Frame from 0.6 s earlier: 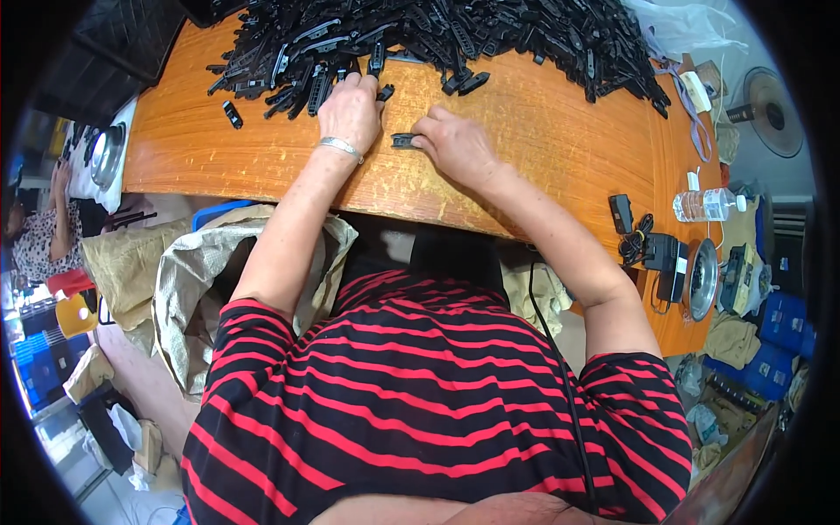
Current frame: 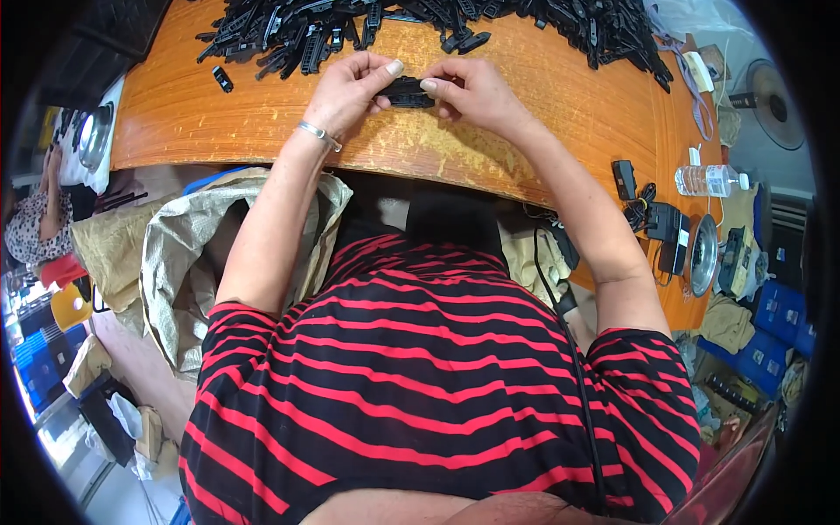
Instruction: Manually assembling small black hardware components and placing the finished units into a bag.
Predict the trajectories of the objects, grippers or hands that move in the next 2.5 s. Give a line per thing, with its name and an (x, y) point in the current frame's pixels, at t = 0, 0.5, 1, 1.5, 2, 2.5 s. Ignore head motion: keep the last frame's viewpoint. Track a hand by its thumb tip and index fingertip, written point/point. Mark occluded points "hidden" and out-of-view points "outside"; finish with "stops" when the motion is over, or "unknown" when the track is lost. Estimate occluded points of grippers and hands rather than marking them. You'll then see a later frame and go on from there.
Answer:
black plastic clip base: (412, 101) (414, 102) (414, 103) (361, 141) hidden hidden
black plastic clip lever: (406, 85) (414, 95) (415, 98) (360, 136) hidden hidden
black plastic clip base: (474, 42) (474, 42) (474, 42) (474, 42) (472, 48) (425, 99)
left hand: (400, 66)/(396, 71) (404, 87)/(394, 91) (406, 93)/(386, 90) (357, 136)/(360, 128) (245, 196)/(240, 184) (319, 61)/(311, 45)
right hand: (423, 83)/(425, 84) (423, 92)/(435, 98) (424, 98)/(443, 108) (407, 108)/(414, 114) (480, 53)/(484, 44) (439, 97)/(434, 84)

